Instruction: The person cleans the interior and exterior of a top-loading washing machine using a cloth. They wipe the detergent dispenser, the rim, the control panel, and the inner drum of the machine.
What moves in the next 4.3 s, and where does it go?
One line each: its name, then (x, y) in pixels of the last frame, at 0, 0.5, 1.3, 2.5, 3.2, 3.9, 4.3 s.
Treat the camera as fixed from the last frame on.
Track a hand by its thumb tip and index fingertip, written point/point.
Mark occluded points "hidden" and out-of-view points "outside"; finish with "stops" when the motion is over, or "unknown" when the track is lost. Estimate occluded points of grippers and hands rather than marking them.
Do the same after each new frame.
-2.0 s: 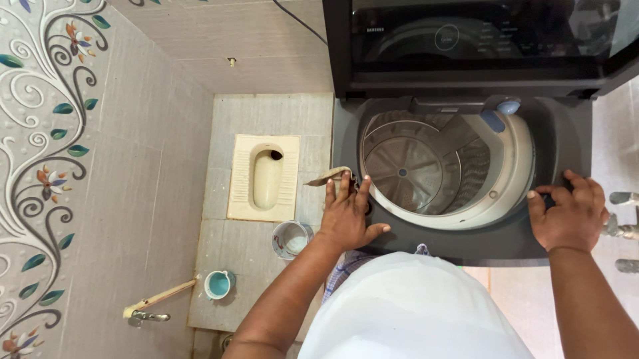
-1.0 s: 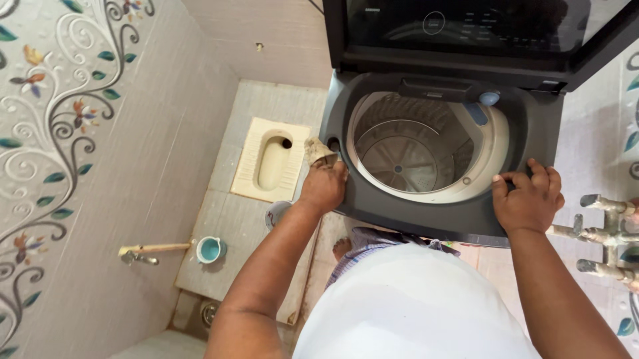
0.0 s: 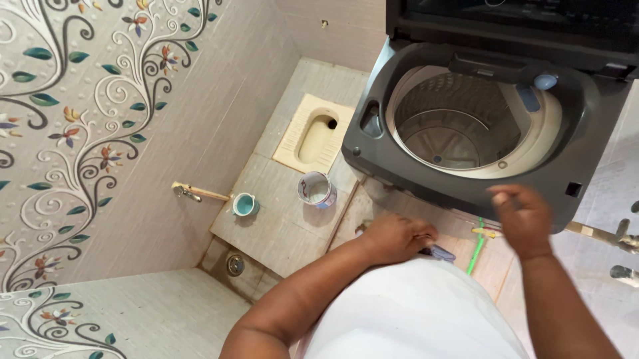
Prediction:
beige cleaning cloth: (407, 195) (464, 232) (367, 163) (363, 85) (412, 28) (383, 114) (352, 182)
left hand: (430, 241)/(432, 237) (415, 216)/(415, 207) (329, 155)/(332, 139) (382, 82)/(384, 80) (420, 20)/(433, 17) (391, 112)/(394, 115) (358, 189)/(360, 196)
right hand: (499, 198)/(495, 194) (495, 234)/(493, 228) (369, 166)/(369, 165) (432, 161)/(446, 161) (429, 159)/(441, 165) (423, 157)/(435, 172) (429, 160)/(438, 174)

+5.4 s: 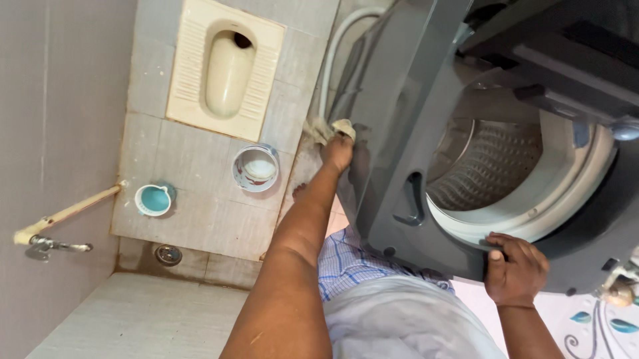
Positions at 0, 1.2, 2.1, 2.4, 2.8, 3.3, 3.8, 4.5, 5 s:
beige cleaning cloth: (332, 131) (335, 137) (372, 261) (460, 321) outside (626, 325) (564, 294) outside (607, 302)
left hand: (348, 139)/(345, 137) (340, 143)/(343, 143) (365, 268)/(376, 260) (455, 337)/(450, 329) outside (522, 285)/(539, 268) (507, 263)/(504, 233) (491, 255)/(486, 223) (491, 253)/(480, 216)
right hand: (494, 248)/(490, 245) (505, 241)/(500, 236) (538, 290)/(531, 273) (495, 351)/(487, 338) (517, 358)/(502, 344) (579, 320)/(579, 316) (499, 306)/(517, 294) (632, 278)/outside (618, 287)/(624, 256)

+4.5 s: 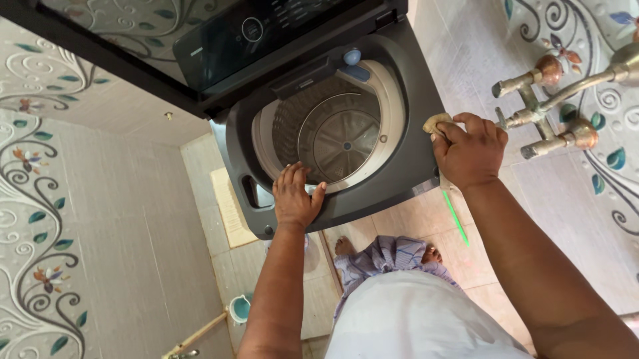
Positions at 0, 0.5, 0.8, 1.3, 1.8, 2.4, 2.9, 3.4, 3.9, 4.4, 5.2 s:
beige cleaning cloth: (439, 130) (446, 165) (441, 164) (433, 174) (442, 121) (440, 168) (457, 146) (460, 156) (448, 98) (459, 129) (424, 39)
left hand: (324, 183)/(306, 168) (325, 182)/(306, 167) (327, 182)/(306, 164) (331, 180)/(310, 162) (335, 178)/(315, 160) (330, 178)/(311, 161) (324, 176)/(309, 162) (326, 175)/(311, 164) (325, 179)/(309, 165) (325, 176)/(306, 162) (320, 168)/(305, 159)
right hand: (436, 138)/(441, 130) (418, 151)/(435, 127) (411, 149)/(436, 126) (404, 135)/(439, 127) (413, 132)/(442, 119) (429, 141)/(438, 129) (434, 168)/(458, 140) (480, 155)/(457, 145) (458, 110)/(443, 100) (463, 141)/(458, 131) (443, 48)/(414, 50)

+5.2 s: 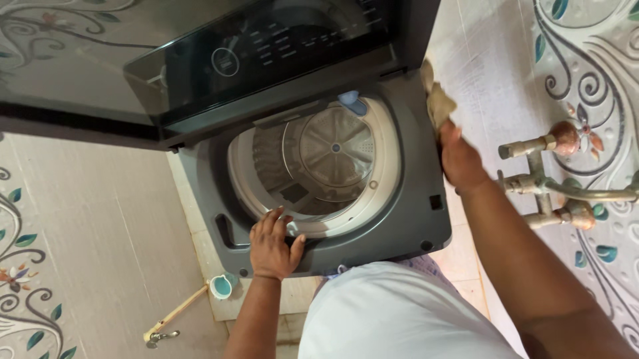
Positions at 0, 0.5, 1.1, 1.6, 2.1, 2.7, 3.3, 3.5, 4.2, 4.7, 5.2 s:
beige cleaning cloth: (437, 102) (421, 59) outside (393, 37) (411, 106) (437, 149) (464, 205) (450, 223) (361, 253) (371, 261) (366, 249)
left hand: (304, 234)/(288, 217) (303, 232)/(291, 216) (301, 233)/(289, 218) (302, 232)/(288, 216) (303, 232)/(289, 215) (303, 235)/(290, 217) (312, 230)/(299, 212) (317, 226)/(303, 208) stops
right hand: (458, 125)/(424, 106) (448, 72)/(407, 64) outside (414, 25)/(386, 31) (421, 95)/(407, 104) (450, 150)/(422, 155) (469, 221)/(451, 192) (444, 231)/(455, 208) (370, 258)/(366, 235) (317, 278)/(350, 249) (309, 274)/(335, 235)

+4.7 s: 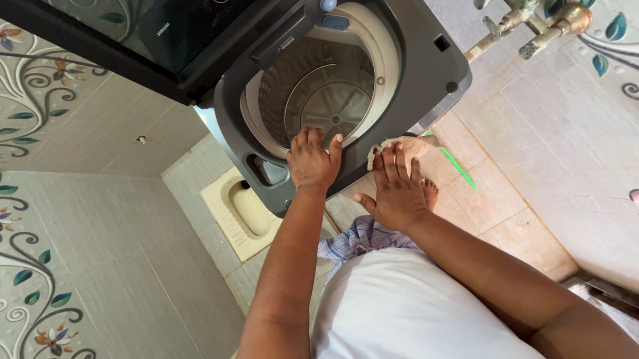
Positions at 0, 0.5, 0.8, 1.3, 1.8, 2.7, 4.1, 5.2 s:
beige cleaning cloth: (404, 154) (394, 137) (389, 131) (430, 77) (395, 124) (392, 125) (367, 155) (378, 142)
left hand: (338, 137)/(320, 132) (338, 140)/(318, 135) (334, 138)/(316, 133) (331, 138)/(313, 131) (332, 135)/(315, 129) (334, 134)/(315, 127) (344, 163)/(334, 151) (389, 152)/(355, 134)
right hand: (358, 197)/(379, 155) (348, 192)/(359, 141) (351, 186)/(350, 140) (383, 125)/(389, 82) (384, 157)/(365, 142) (377, 164)/(361, 133) (383, 145)/(377, 134) (399, 80)/(400, 76)

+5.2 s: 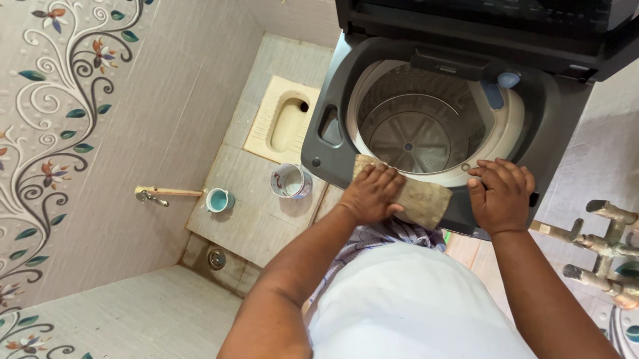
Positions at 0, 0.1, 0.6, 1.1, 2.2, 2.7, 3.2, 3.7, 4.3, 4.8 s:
beige cleaning cloth: (407, 194) (396, 190) (381, 188) (379, 186) (299, 161) (348, 197) (394, 221) (336, 190) (366, 212) (356, 208)
left hand: (406, 207)/(401, 173) (395, 202)/(392, 167) (388, 195)/(376, 161) (380, 191)/(377, 163) (287, 162)/(296, 158) (346, 190)/(351, 188) (393, 212)/(401, 215) (328, 170)/(329, 172) (365, 190)/(366, 190) (355, 190)/(358, 190)
right hand: (468, 177)/(472, 176) (469, 176)/(472, 177) (463, 177)/(468, 179) (473, 174)/(484, 175) (470, 174)/(481, 176) (467, 176)/(481, 180) (465, 174)/(479, 180) (455, 171)/(470, 182) stops

